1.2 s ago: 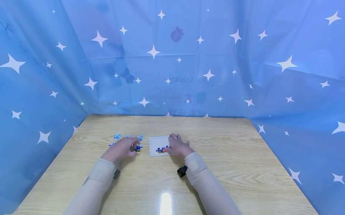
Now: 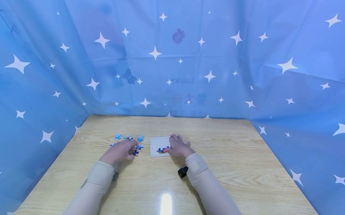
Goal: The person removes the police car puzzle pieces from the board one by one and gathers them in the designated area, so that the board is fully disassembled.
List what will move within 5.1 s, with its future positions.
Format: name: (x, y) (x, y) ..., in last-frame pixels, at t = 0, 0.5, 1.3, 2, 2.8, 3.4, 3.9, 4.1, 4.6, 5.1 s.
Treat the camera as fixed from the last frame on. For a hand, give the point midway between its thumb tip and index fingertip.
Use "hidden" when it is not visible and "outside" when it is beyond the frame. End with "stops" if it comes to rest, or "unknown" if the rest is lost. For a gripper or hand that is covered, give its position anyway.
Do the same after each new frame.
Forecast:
left hand: (140, 152) (141, 154) (155, 148) (164, 147) stops

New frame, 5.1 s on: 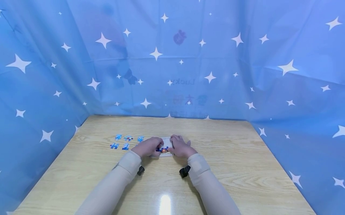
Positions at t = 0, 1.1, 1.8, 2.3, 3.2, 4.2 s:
blue and orange puzzle piece: (161, 150) (156, 149) (147, 148) (139, 149) (130, 150) (123, 155)
left hand: (166, 149) (162, 147) (152, 146) (144, 147) (134, 148) (127, 152)

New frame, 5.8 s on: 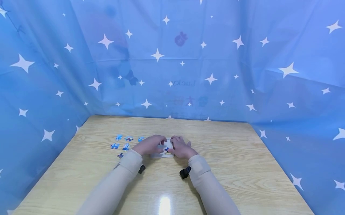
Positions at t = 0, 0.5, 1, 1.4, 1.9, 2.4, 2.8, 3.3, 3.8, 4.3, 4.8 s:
blue and red puzzle piece: (167, 150) (166, 149) (167, 149) (165, 148) (154, 146) (146, 144) (140, 145) (130, 148) (119, 148) (114, 151) (111, 154)
left hand: (169, 147) (172, 149) (171, 149) (169, 148) (159, 146) (150, 143) (144, 144) (135, 146) (124, 147) (118, 150) (115, 154)

